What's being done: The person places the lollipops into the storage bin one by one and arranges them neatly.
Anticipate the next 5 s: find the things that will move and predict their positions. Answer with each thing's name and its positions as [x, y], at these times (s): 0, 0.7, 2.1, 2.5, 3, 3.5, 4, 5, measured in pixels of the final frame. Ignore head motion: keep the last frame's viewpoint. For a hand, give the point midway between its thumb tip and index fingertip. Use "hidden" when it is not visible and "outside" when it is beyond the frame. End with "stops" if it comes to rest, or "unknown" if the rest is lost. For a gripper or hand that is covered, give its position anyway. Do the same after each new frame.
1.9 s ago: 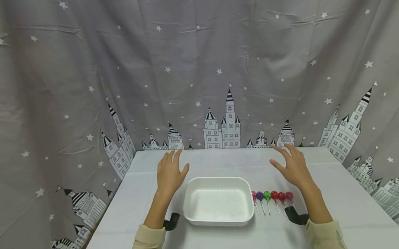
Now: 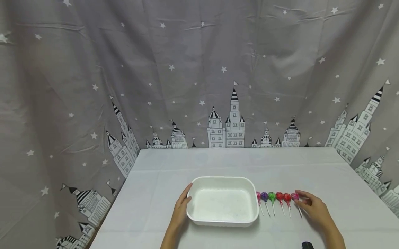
pink lollipop: [295, 199] [296, 199] [296, 199] [296, 200] [297, 198] [294, 189] [276, 174] [233, 175]
right hand: [288, 196] [287, 196] [287, 196] [287, 195] [288, 194] [284, 185] [268, 171] [225, 172]

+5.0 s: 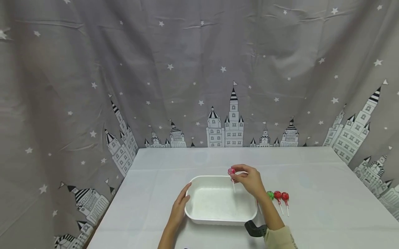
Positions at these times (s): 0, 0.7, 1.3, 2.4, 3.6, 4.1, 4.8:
pink lollipop: [232, 175] [210, 184] [202, 189] [197, 196] [195, 199] stops
right hand: [224, 171] [201, 180] [193, 186] [189, 193] [188, 195] [193, 191] [230, 175]

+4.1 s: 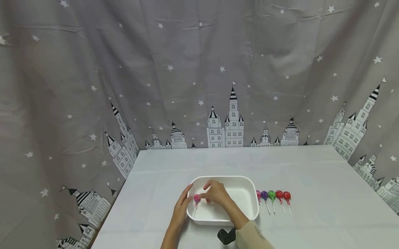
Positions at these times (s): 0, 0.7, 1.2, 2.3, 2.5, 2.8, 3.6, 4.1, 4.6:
red lollipop: [287, 199] [287, 199] [287, 199] [287, 198] [288, 198] [288, 198] [284, 187] [268, 179] [239, 174]
right hand: [194, 192] [231, 175] [271, 171] [279, 195] [279, 196] [280, 196] [275, 183] [258, 175] [231, 171]

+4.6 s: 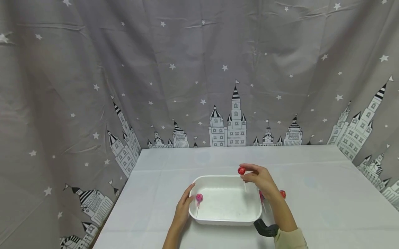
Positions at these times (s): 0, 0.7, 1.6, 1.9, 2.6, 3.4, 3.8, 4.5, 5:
red lollipop: [242, 174] [208, 184] [206, 194] [206, 195] stops
right hand: [233, 171] [200, 182] [197, 193] [197, 194] [198, 195] [203, 188] [225, 172] [276, 181] [274, 193]

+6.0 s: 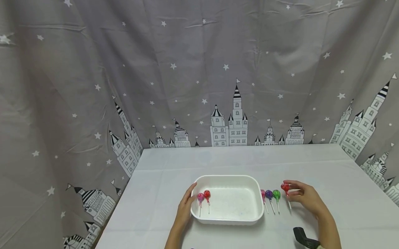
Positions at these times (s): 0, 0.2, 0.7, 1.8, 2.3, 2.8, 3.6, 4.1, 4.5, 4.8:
red lollipop: [286, 190] [282, 184] [261, 171] [214, 189] [214, 194] stops
right hand: [276, 188] [272, 182] [252, 169] [206, 187] [207, 195] [206, 198] [212, 192] [234, 174] [259, 171] [271, 177]

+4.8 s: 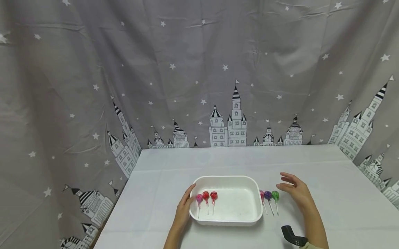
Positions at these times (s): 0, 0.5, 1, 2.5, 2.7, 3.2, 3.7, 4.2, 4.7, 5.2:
green lollipop: [276, 198] [276, 198] [277, 198] [261, 179] [253, 180] [232, 182] [222, 190] [221, 195] [222, 197] [221, 199]
right hand: [270, 178] [268, 194] [268, 197] [253, 178] [244, 178] [223, 181] [213, 189] [213, 195] stops

